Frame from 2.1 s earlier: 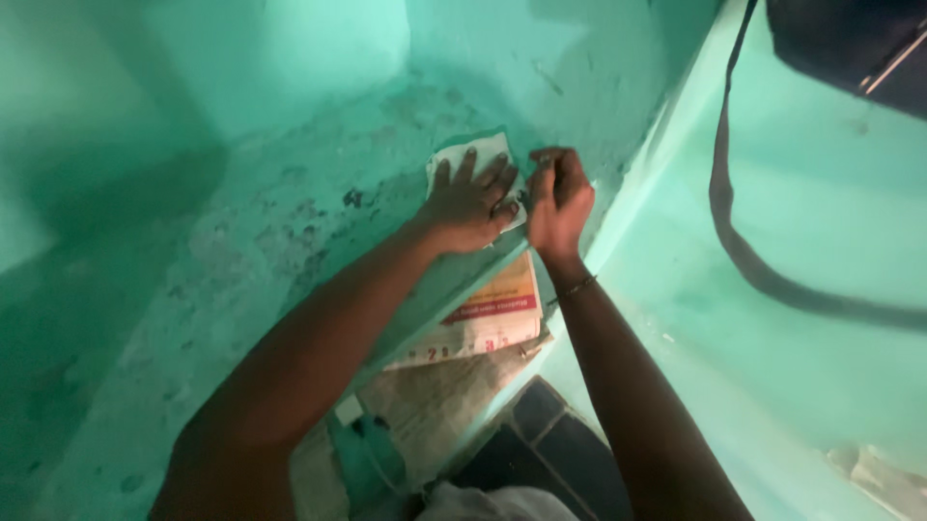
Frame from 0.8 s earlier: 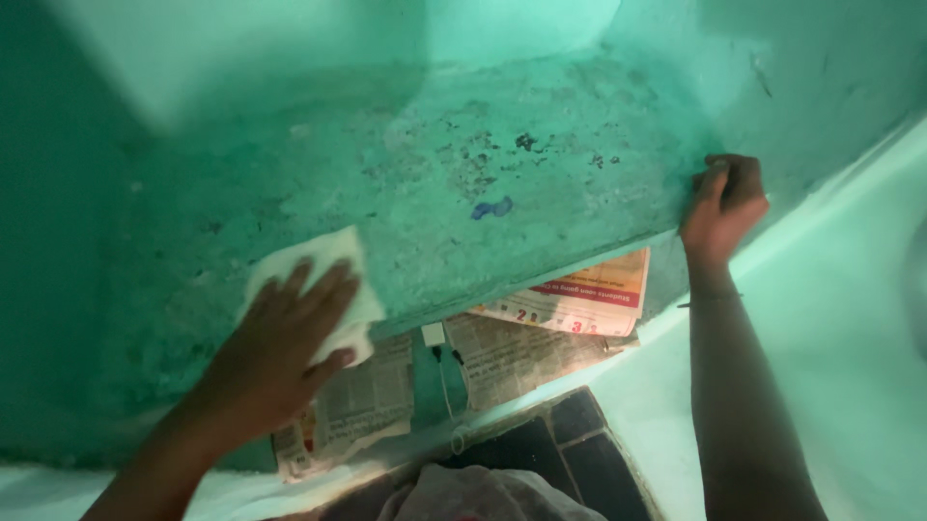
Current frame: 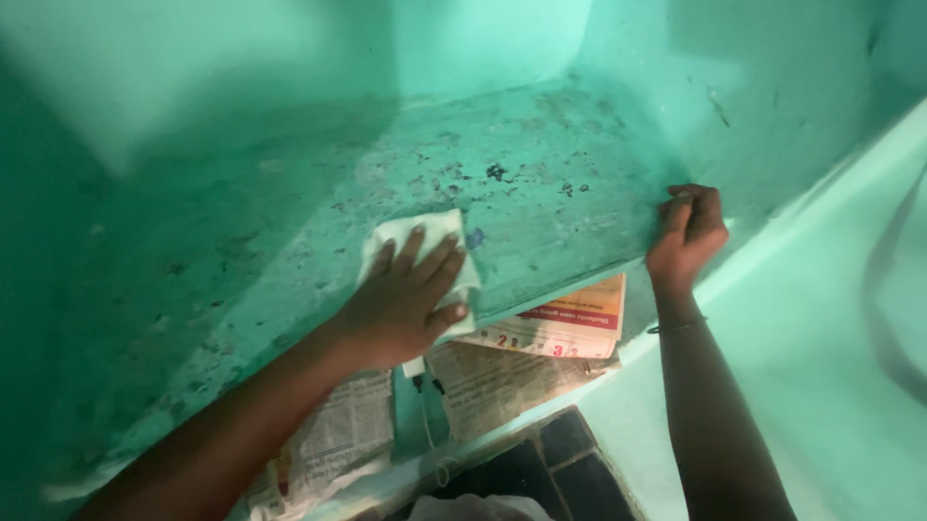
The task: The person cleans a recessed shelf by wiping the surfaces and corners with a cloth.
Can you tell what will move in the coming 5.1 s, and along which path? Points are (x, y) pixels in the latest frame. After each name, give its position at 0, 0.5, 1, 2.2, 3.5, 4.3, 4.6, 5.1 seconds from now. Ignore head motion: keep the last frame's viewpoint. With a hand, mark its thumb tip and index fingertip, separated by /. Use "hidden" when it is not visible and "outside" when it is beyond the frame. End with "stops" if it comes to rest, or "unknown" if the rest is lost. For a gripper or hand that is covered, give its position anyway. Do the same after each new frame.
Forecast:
white cleaning cloth: (419, 271) (522, 222) (511, 187) (629, 179) (537, 125) (335, 224) (410, 297) (622, 198)
left hand: (464, 308)/(460, 249) (525, 224)/(534, 206) (481, 164)/(501, 164) (510, 227)/(507, 207) (313, 201)/(282, 160) (309, 184)/(297, 138) (305, 181)/(297, 141) (309, 186)/(304, 146)
right hand: (686, 194)/(672, 194) (683, 196)/(669, 195) (663, 194)/(655, 189) (567, 194)/(602, 167) (527, 147)/(518, 131) (350, 238)/(316, 231) (431, 288)/(400, 295) (617, 216)/(615, 189)

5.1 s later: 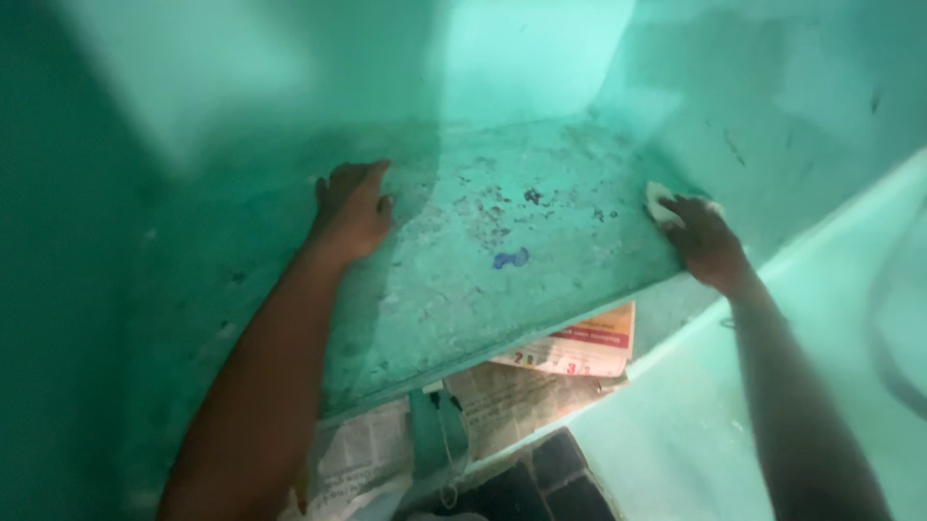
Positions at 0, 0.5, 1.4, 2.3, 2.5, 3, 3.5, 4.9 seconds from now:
white cleaning cloth: (676, 210) (530, 263) (589, 204) stops
left hand: (388, 198)/(383, 161) (399, 201)/(394, 161) (381, 219)/(395, 179) (378, 222)/(397, 181) (380, 222)/(397, 183) (386, 224)/(397, 185) (428, 234)/(457, 207) (406, 238)/(432, 210)
right hand: (671, 226)/(669, 201) (545, 279)/(522, 261) (580, 212)/(584, 187) (583, 204)/(589, 183) (583, 203)/(589, 182) (583, 203)/(589, 183) (583, 207)/(588, 186) (578, 217)/(577, 189)

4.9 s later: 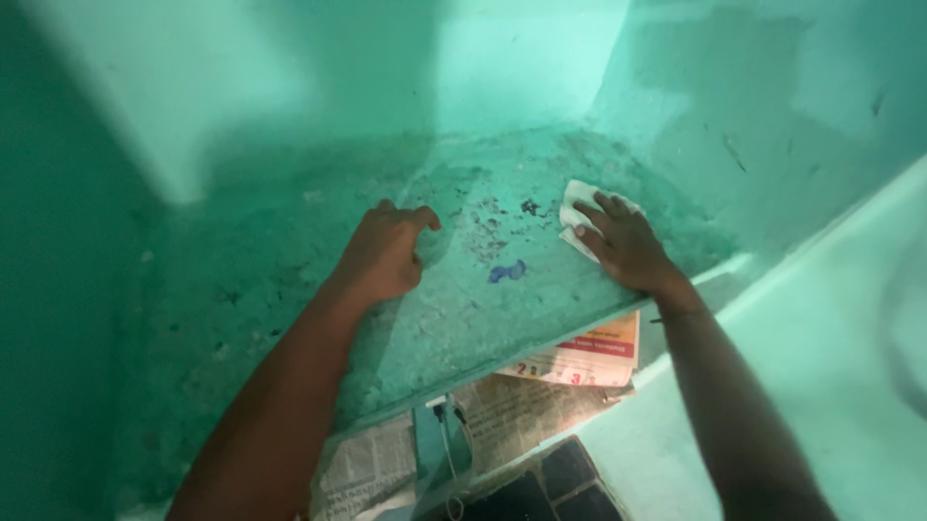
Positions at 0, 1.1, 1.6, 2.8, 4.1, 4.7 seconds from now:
white cleaning cloth: (591, 217) (331, 185) (182, 235) (438, 303) (376, 190) (477, 166)
left hand: (405, 257)/(432, 228) (385, 218)/(385, 183) (385, 213)/(391, 191) (319, 167)/(315, 156) (316, 191)/(306, 179) (357, 226)/(336, 196)
right hand: (582, 233)/(582, 204) (347, 212)/(337, 183) (195, 247)/(161, 231) (443, 278)/(418, 262) (353, 212)/(343, 191) (467, 179)/(454, 161)

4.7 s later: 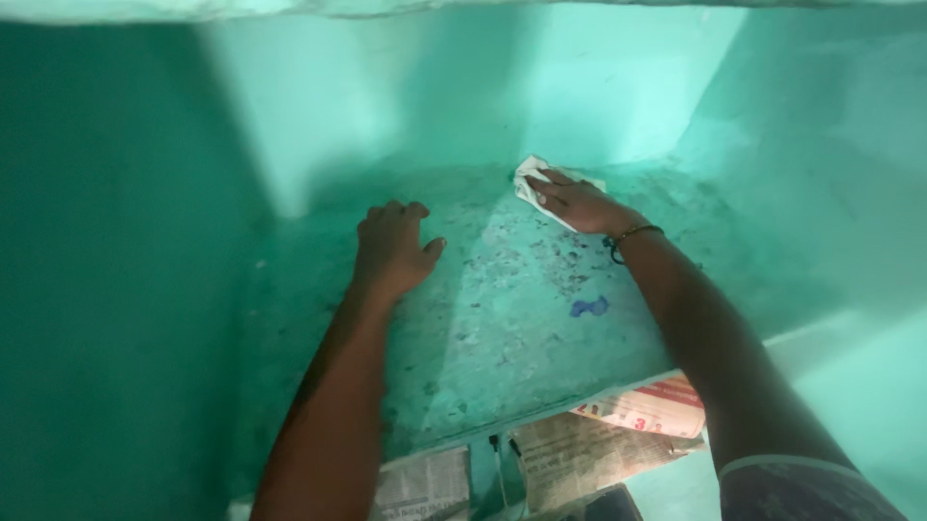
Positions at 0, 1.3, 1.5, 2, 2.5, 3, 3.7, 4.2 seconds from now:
white cleaning cloth: (550, 188) (692, 188) (727, 215) (780, 276) (718, 314) (696, 298) (686, 233) (667, 254)
left hand: (439, 242)/(422, 212) (457, 262)/(444, 222) (461, 262)/(446, 223) (465, 268)/(449, 230) (469, 269)/(453, 230) (467, 271)/(452, 236) stops
right hand: (541, 200)/(527, 182) (662, 183)/(673, 181) (697, 219)/(710, 204) (759, 289)/(767, 276) (722, 344)/(727, 306) (745, 286)/(727, 263) (690, 224)/(695, 203) (653, 243)/(653, 220)

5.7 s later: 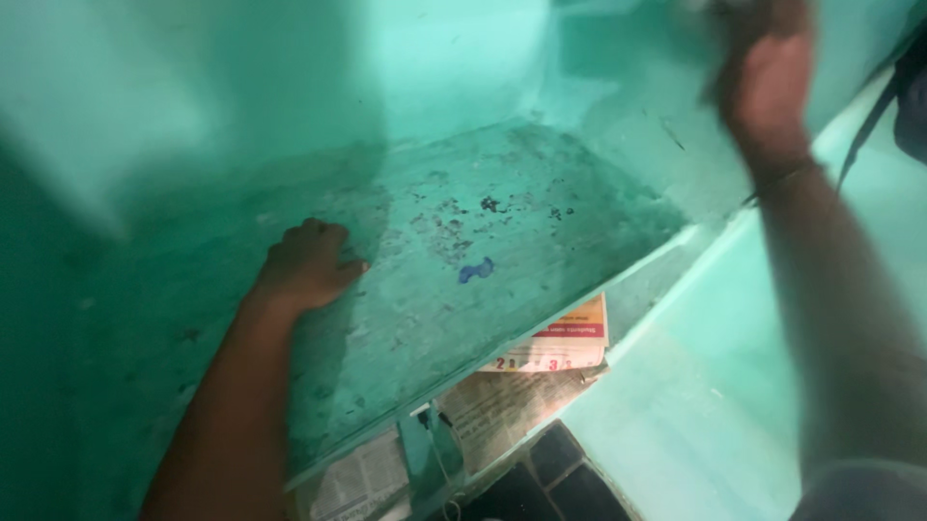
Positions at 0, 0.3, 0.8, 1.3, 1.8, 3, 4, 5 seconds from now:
white cleaning cloth: (704, 20) (736, 74) (769, 31) (646, 141) (702, 2) hidden (515, 135) hidden
right hand: (732, 50)/(717, 32) (732, 113)/(729, 66) (770, 76)/(757, 22) (650, 169)/(630, 137) (693, 49)/outside outside (499, 142)/(502, 142) outside

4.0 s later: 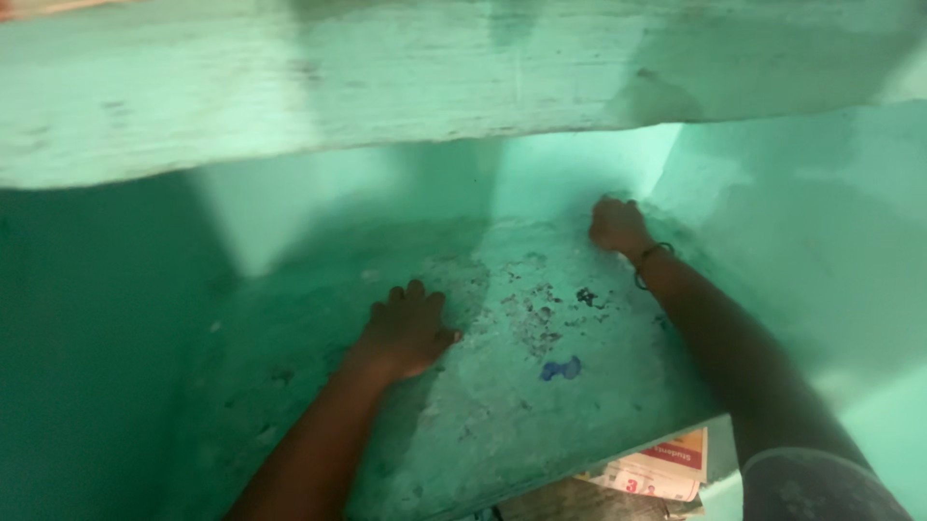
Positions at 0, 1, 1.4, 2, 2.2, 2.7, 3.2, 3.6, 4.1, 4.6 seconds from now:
white cleaning cloth: (617, 217) hidden hidden hidden hidden hidden hidden hidden (204, 189) (463, 160)
left hand: (455, 341)/(434, 311) (453, 334)/(431, 307) (452, 337)/(433, 301) (455, 332)/(434, 307) (455, 334)/(434, 303) (456, 334)/(438, 299) (457, 332)/(437, 296) (463, 331)/(442, 300) (443, 353)/(455, 305) (462, 333)/(442, 298)
right hand: (599, 222)/(602, 221) (521, 82)/(528, 64) (312, 129)/(320, 106) (376, 107)/(377, 71) (464, 92)/(471, 58) (610, 67)/(629, 45) (632, 92)/(657, 73) (481, 101)/(496, 78) (269, 197)/(226, 175) (490, 161)/(476, 168)

